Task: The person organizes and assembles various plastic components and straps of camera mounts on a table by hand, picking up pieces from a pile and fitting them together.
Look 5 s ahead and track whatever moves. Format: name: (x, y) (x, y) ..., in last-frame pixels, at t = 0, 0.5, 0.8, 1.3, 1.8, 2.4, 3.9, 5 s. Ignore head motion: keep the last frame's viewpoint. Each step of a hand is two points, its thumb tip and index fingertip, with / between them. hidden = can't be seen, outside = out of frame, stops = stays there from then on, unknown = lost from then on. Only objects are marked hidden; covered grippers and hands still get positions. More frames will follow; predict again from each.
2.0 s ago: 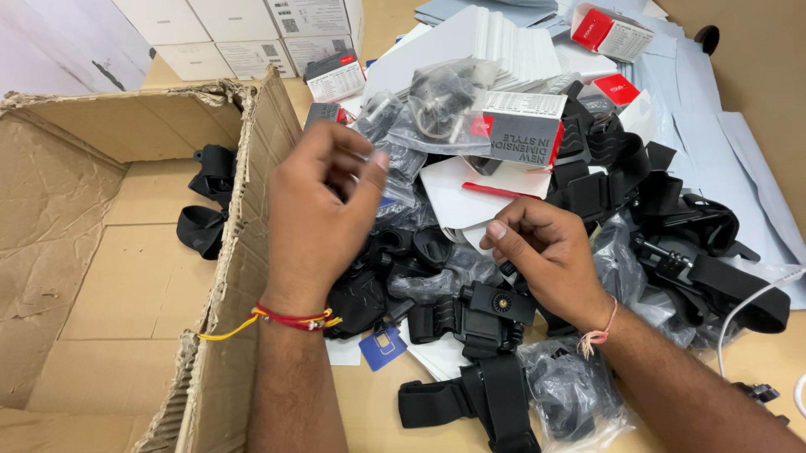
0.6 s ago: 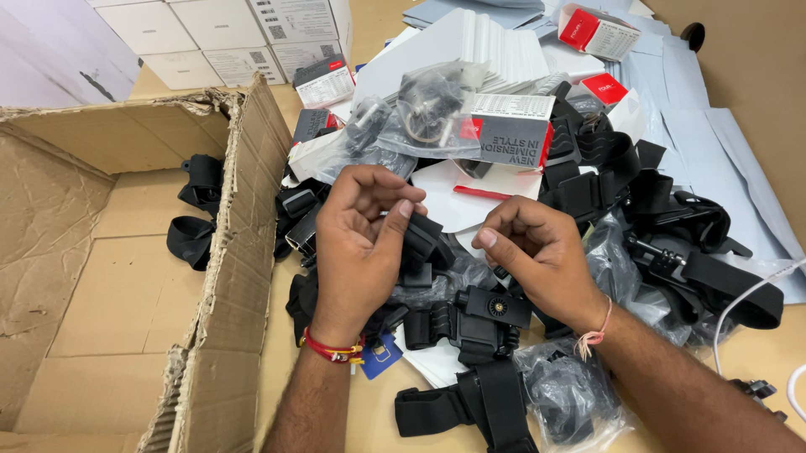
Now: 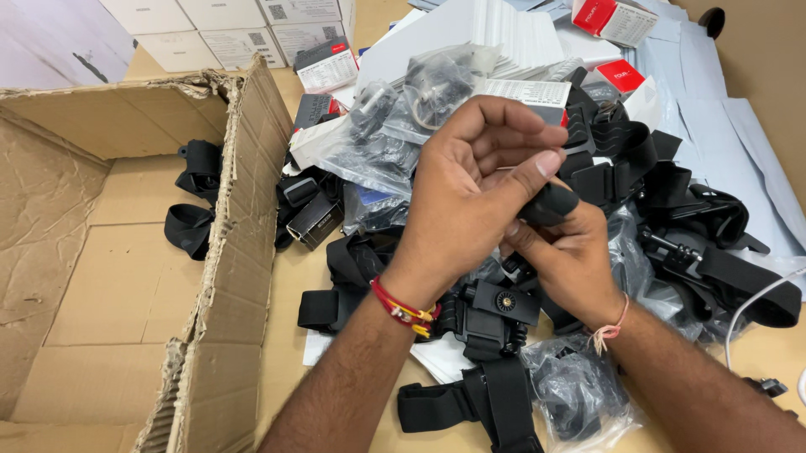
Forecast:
black elastic head strap mount with thumbscrew: (535, 205) (559, 163) (503, 195) (476, 188) (463, 196) (466, 206) (485, 208) (494, 223)
left hand: (547, 153)/(535, 123) (502, 218)/(485, 150) (482, 233)/(460, 156) (453, 196)/(409, 151) (464, 232)/(437, 139) (482, 257)/(445, 148) (485, 219)/(470, 173) (481, 235)/(484, 189)
right hand: (503, 231)/(503, 206) (596, 174)/(570, 164) (528, 206)/(545, 180) (496, 229)/(505, 208) (486, 252)/(492, 214) (500, 226)/(499, 200) (517, 216)/(548, 162) (517, 214)/(528, 209)

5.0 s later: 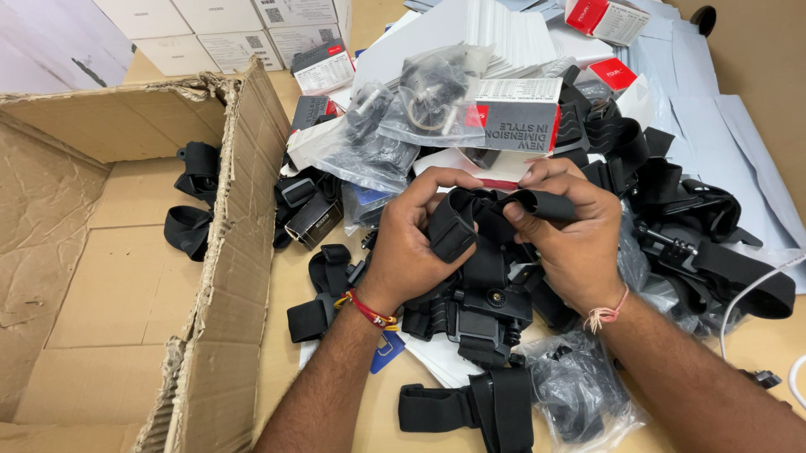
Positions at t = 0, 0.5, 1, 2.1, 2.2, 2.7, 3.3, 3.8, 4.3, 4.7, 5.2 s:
black elastic head strap mount with thumbscrew: (485, 220) (469, 215) (461, 211) (468, 218) (467, 216) (461, 214) (441, 196) (459, 208) (465, 216) (467, 214) (466, 207)
left hand: (473, 233)/(474, 187) (468, 215)/(458, 173) (459, 207)/(444, 170) (470, 221)/(459, 183) (467, 222)/(456, 184) (462, 204)/(444, 181) (437, 181)/(421, 170) (466, 205)/(446, 183) (469, 223)/(458, 200) (483, 230)/(463, 194) (475, 216)/(455, 189)
right hand: (508, 211)/(519, 206) (490, 229)/(501, 217) (481, 241)/(481, 205) (497, 213)/(511, 170) (495, 215)/(513, 168) (499, 210)/(510, 182) (495, 232)/(468, 202) (494, 231)/(503, 216) (491, 227)/(505, 184) (494, 223)/(505, 182) (496, 215)/(500, 176)

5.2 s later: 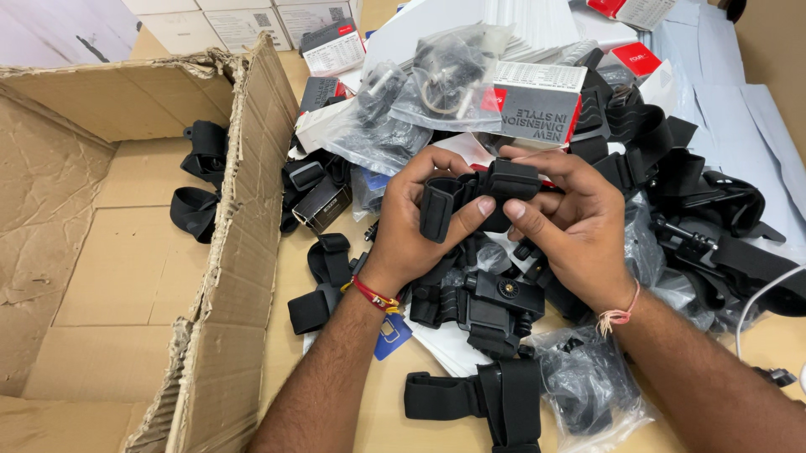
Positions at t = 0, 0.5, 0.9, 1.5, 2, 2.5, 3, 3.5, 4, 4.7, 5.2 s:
black elastic head strap mount with thumbscrew: (481, 196) (485, 199) (489, 189) (499, 185) (501, 184) (502, 193) (489, 179) (487, 185) (485, 189) (487, 202) (491, 203)
left hand: (490, 206)/(470, 178) (494, 212)/(485, 173) (492, 198)/(463, 157) (493, 218)/(489, 178) (487, 201)/(476, 173) (498, 209)/(486, 175) (483, 204)/(465, 169) (489, 216)/(472, 144) (474, 211)/(472, 152) (463, 224)/(485, 174) (470, 218)/(476, 184)
right hand: (512, 206)/(517, 166) (514, 205)/(512, 151) (516, 202)/(516, 165) (521, 193)/(521, 162) (526, 194)/(517, 152) (522, 200)/(524, 137) (500, 216)/(511, 179) (507, 212)/(518, 183) (511, 209)/(516, 181) (503, 237)/(509, 154) (502, 234)/(508, 173)

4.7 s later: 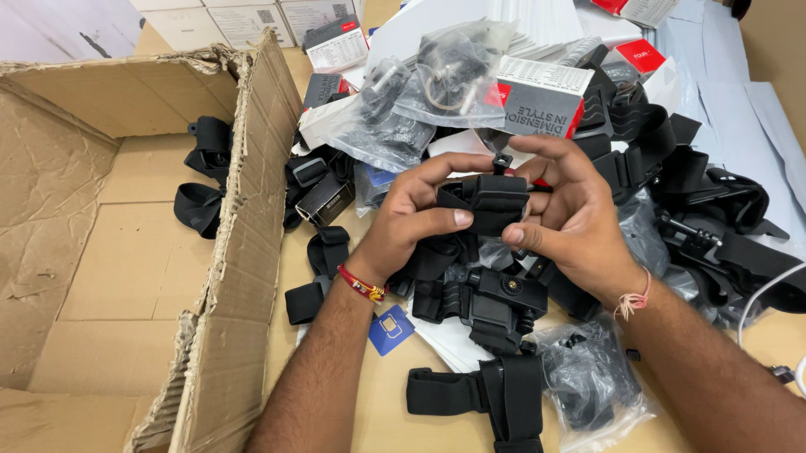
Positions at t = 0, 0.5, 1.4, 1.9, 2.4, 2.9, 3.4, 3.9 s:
black elastic head strap mount with thumbscrew: (489, 199) (493, 200) (487, 186) (482, 184) (482, 189) (468, 204) (175, 106) (174, 122)
left hand: (464, 221)/(487, 171) (472, 215)/(478, 181) (484, 217)/(477, 155) (485, 215)/(469, 161) (489, 221)/(461, 173) (379, 152)/(454, 153) (411, 183)/(432, 140) (425, 167)/(448, 160)
right hand: (505, 234)/(512, 151) (503, 231)/(511, 170) (510, 213)/(526, 166) (508, 215)/(525, 156) (487, 235)/(518, 150) (484, 232)/(508, 156) (233, 147)/(185, 39) (232, 105)/(215, 99)

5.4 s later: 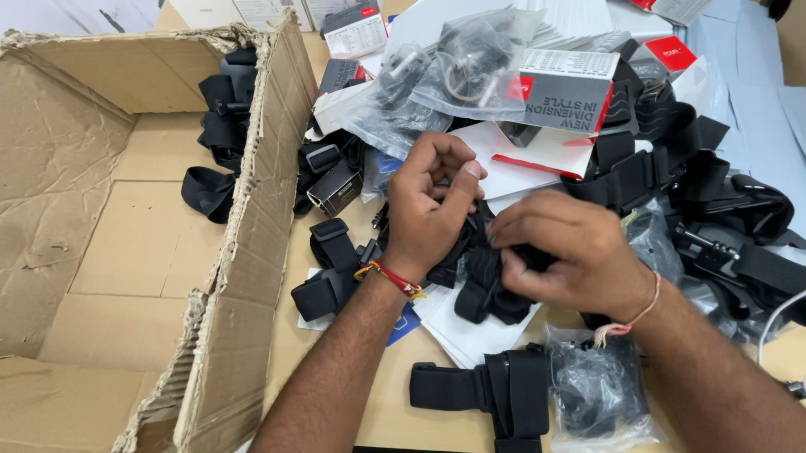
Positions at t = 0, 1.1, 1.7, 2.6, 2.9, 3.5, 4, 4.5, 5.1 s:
black head strap mount with wavy grip lines: (501, 279) (511, 215) (507, 190) (539, 179) (529, 181) (501, 189) (467, 190) (509, 188) (499, 188)
left hand: (473, 168)/(469, 160) (541, 283)/(506, 198) (507, 235)/(454, 144) (528, 251)/(525, 201) (531, 254)/(502, 211) (492, 221)/(463, 203) (435, 171)/(425, 130) (506, 211)/(478, 169) (497, 195)/(459, 183)
right hand: (507, 255)/(500, 240) (526, 203)/(545, 142) (533, 198)/(546, 134) (568, 172)/(614, 140) (557, 181)/(607, 150) (593, 214)/(567, 129) (524, 196)/(511, 178) (561, 171)/(545, 175) (539, 193)/(514, 179)

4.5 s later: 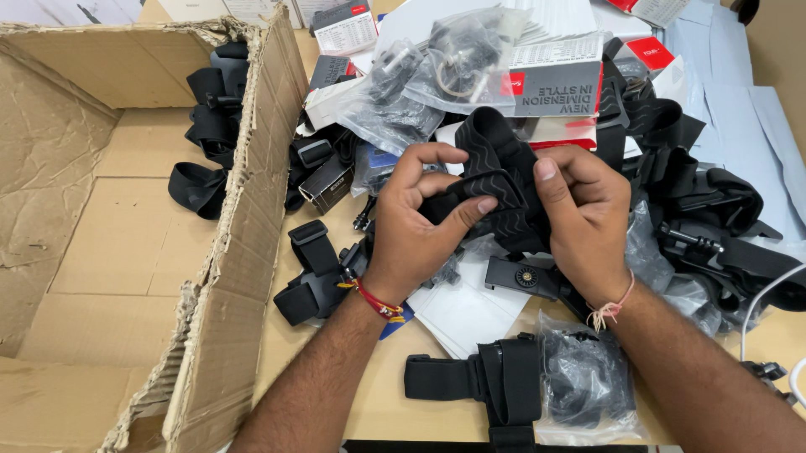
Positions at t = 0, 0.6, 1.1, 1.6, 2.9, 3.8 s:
black head strap mount with wavy grip lines: (494, 182) (483, 184) (499, 169) (501, 189) (489, 190) (469, 190)
left hand: (490, 205)/(462, 163) (481, 189)/(444, 177) (481, 195)/(446, 142) (475, 187)/(462, 181) (473, 181)/(456, 172) (454, 182)/(456, 174)
right hand: (543, 165)/(528, 169) (523, 187)/(498, 174) (521, 185)/(514, 172) (513, 194)/(516, 179) (504, 209)/(529, 177) (497, 208)/(494, 189)

